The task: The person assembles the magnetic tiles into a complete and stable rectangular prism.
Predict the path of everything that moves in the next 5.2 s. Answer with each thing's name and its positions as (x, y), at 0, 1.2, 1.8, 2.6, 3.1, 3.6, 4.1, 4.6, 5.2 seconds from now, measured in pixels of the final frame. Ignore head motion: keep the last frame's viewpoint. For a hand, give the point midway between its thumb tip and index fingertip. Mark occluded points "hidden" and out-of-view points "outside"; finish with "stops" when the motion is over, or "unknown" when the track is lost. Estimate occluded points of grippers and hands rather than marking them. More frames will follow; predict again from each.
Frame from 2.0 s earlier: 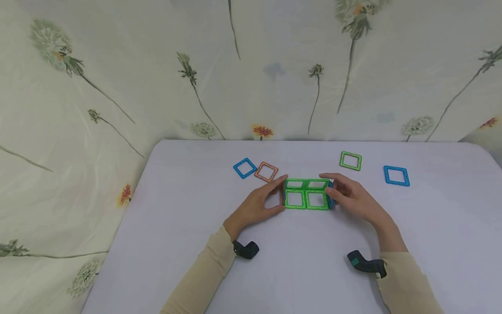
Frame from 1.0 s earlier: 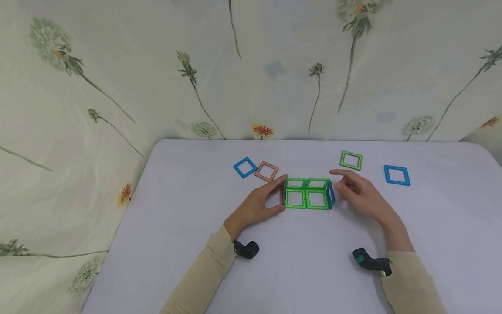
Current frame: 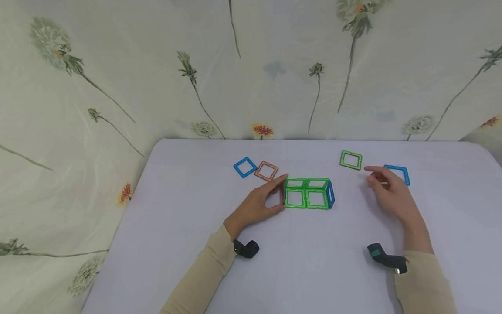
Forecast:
blue square magnetic tile: (398, 174) (396, 175) (394, 175) (393, 170) (393, 174) (391, 170) (380, 167) (370, 166) (357, 166)
right hand: (372, 173) (399, 177) (398, 180) (402, 173) (408, 167) (409, 163) (397, 159) (386, 157) (374, 158)

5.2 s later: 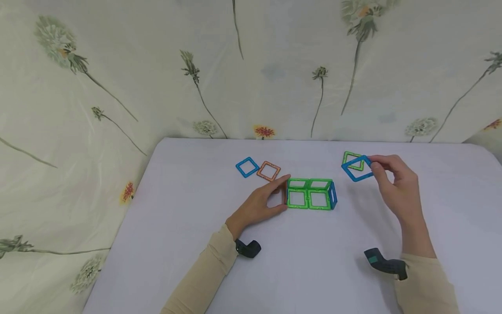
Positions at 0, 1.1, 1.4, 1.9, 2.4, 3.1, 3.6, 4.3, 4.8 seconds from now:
blue square magnetic tile: (358, 168) (334, 175) (326, 179) (318, 183) (313, 188) (309, 193) (303, 199) (299, 201) (298, 202)
right hand: (376, 161) (350, 168) (341, 173) (332, 178) (324, 183) (319, 188) (313, 194) (310, 197) (308, 197)

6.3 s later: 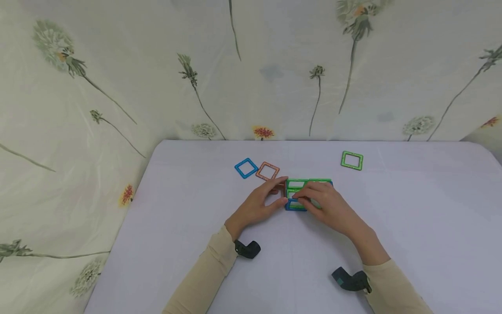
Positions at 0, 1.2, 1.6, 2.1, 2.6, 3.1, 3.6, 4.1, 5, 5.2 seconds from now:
green and red square magnetic tile: (352, 160) (352, 160) (352, 160) (352, 160) (352, 160) (352, 162) (355, 167) (348, 171) stops
right hand: (305, 199) (331, 179) (347, 174) (350, 174) (350, 175) (351, 176) (352, 177) (350, 180) (353, 173) (355, 173)

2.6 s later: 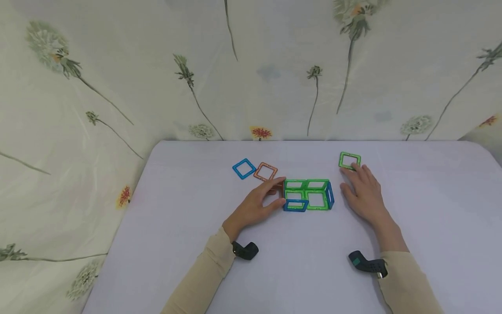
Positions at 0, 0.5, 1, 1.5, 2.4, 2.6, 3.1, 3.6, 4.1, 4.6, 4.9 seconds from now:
green and red square magnetic tile: (350, 160) (350, 163) (353, 168) (346, 172) (344, 173) (343, 175) (344, 181) (347, 174) (340, 179) (333, 186) (333, 190)
right hand: (348, 175) (349, 176) (350, 177) (348, 180) (351, 174) (353, 173) (357, 171) (361, 166) (353, 170) (346, 180) (345, 184)

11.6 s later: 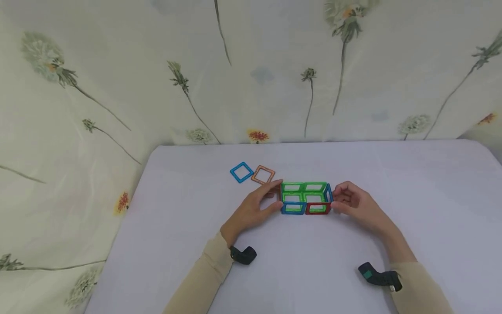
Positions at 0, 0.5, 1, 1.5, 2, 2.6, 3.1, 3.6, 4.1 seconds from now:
left hand: (291, 191) (289, 191) (263, 174) (258, 170) (257, 170) (254, 170) (255, 169) (257, 170) (260, 170)
right hand: (340, 198) (336, 206) (337, 206) (337, 208) stops

